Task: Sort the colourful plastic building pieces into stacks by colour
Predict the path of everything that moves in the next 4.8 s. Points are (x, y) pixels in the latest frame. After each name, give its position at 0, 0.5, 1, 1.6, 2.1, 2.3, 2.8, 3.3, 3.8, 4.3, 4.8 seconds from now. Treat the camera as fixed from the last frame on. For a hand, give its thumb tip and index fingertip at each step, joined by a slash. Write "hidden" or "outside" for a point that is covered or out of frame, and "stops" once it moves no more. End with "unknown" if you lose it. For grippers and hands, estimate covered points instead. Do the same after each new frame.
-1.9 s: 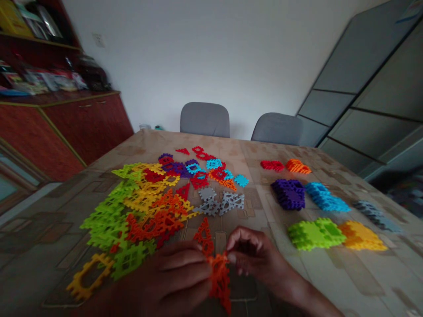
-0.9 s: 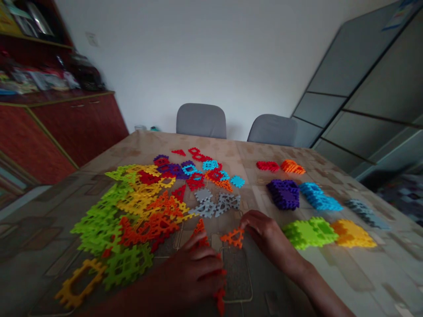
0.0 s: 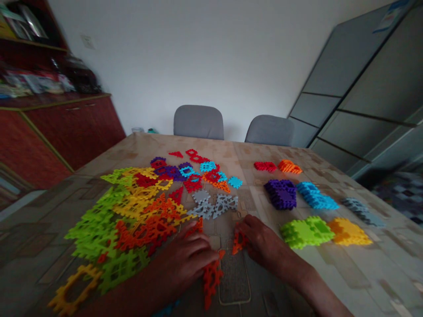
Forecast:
orange triangle piece: (238, 240) (240, 242) (242, 241) (250, 235) (231, 262) (229, 264) (232, 258) (223, 253) stops
orange triangle piece: (211, 280) (221, 285) (230, 284) (232, 271) hidden hidden hidden hidden hidden hidden hidden
orange triangle piece: (198, 227) (197, 230) (196, 228) (198, 226) (195, 226) (195, 226) (197, 250) (195, 238) (194, 235) (220, 268) (228, 280)
left hand: (211, 261)/(221, 261) (218, 272)/(218, 277) (224, 273)/(231, 265) (217, 267)/(228, 247) (202, 259)/(217, 251) (202, 262)/(216, 252) (195, 257)/(213, 234) (189, 253)/(202, 223) (187, 234)/(203, 217) (214, 293)/(219, 308) unknown
right hand: (251, 243)/(237, 240) (244, 237)/(236, 232) (244, 250)/(236, 237) (251, 245)/(244, 235) (231, 273)/(226, 260) (230, 285)/(226, 261) (234, 253)/(214, 241) (229, 243)/(220, 240) (234, 235)/(223, 234) (222, 258)/(217, 254) (230, 276)/(228, 255)

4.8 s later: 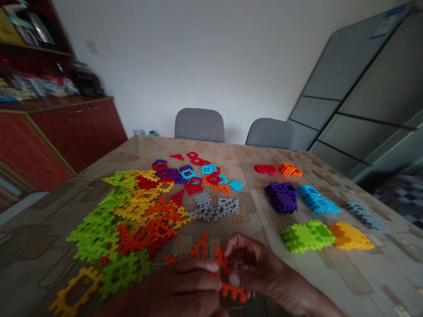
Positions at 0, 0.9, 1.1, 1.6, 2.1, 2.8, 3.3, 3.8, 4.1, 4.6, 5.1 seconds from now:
orange triangle piece: (229, 284) (231, 257) (230, 255) (229, 253) (228, 253) (229, 253) (228, 254) (225, 264) (225, 264) hidden hidden
orange triangle piece: (200, 247) (202, 257) (204, 258) (204, 255) (198, 253) (194, 260) (203, 261) (197, 264) (191, 267) (211, 250) (226, 252)
orange triangle piece: (173, 261) (173, 261) (173, 261) (173, 261) (173, 261) (173, 261) (173, 261) (173, 272) (174, 272) stops
right hand: (231, 280)/(229, 258) (243, 259)/(239, 244) (240, 273)/(233, 241) (240, 269)/(230, 243) (238, 269)/(230, 237) (237, 262)/(233, 229) (235, 255)/(229, 246) (215, 278)/(208, 258) (193, 277)/(193, 259) (211, 261)/(208, 249) (226, 256)/(226, 248)

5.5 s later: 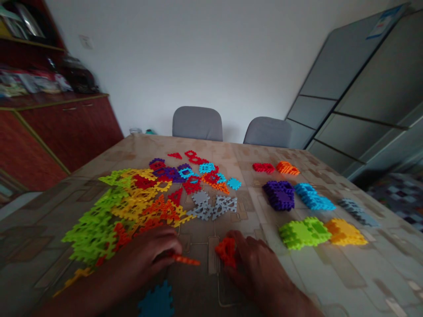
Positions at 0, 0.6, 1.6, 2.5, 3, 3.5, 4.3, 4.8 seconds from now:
orange triangle piece: (226, 251) (227, 263) (227, 263) hidden hidden hidden hidden hidden
orange triangle piece: (185, 260) (215, 252) (224, 241) (227, 251) (226, 250) (226, 250) (223, 252) (228, 250)
left hand: (174, 255)/(178, 262) (210, 244)/(213, 254) (220, 236)/(218, 227) (201, 257)/(212, 235) (200, 280)/(220, 244) (202, 278)/(219, 246) (200, 272)/(218, 251) (200, 273)/(217, 253)
right hand: (233, 268)/(227, 239) (222, 261)/(225, 255) (229, 250)/(224, 240) (230, 234)/(231, 237) (240, 238)/(230, 229) (233, 273)/(222, 230) (224, 254)/(219, 245) (228, 261)/(223, 240)

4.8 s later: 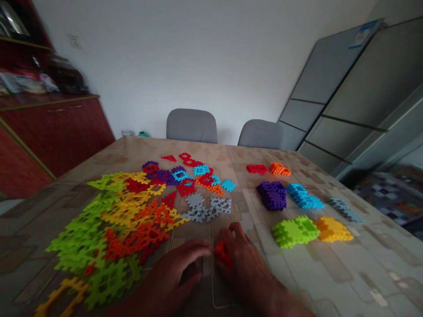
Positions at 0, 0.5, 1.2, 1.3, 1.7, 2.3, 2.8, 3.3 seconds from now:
orange triangle piece: (222, 252) (221, 252) (259, 205) (250, 219) (230, 253) stops
right hand: (222, 263)/(217, 242) (226, 259)/(218, 247) (255, 215)/(249, 203) (249, 228)/(241, 212) (231, 265)/(223, 245) (231, 267)/(219, 242) (232, 262)/(221, 245) (231, 267)/(222, 245)

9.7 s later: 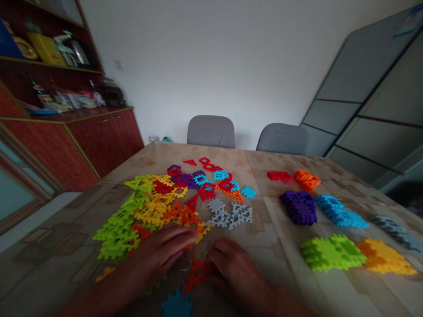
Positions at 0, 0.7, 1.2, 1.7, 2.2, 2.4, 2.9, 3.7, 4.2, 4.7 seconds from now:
orange triangle piece: (198, 274) (233, 263) (229, 265) (229, 266) (230, 271) (230, 271) hidden hidden hidden hidden
orange triangle piece: (185, 246) (197, 266) (199, 268) (201, 264) (231, 262) stops
orange triangle piece: (188, 216) (188, 216) (188, 216) (188, 216) (188, 216) (188, 216) (189, 217) (203, 250) stops
left hand: (180, 246)/(198, 238) (184, 262)/(197, 249) (187, 296)/(203, 256) (193, 288)/(211, 251) (219, 290)/(239, 245) (219, 293)/(238, 248) (185, 220)/(195, 210) (205, 236)/(213, 230) (196, 259)/(212, 236) (198, 255)/(209, 246)
right hand: (208, 280)/(208, 272) (243, 281)/(233, 255) (236, 296)/(232, 255) (243, 269)/(237, 260) (250, 250)/(242, 237) (251, 250)/(243, 243) (244, 249)/(237, 251) (244, 250)/(238, 252) (244, 249)/(238, 251) (244, 270)/(237, 256)

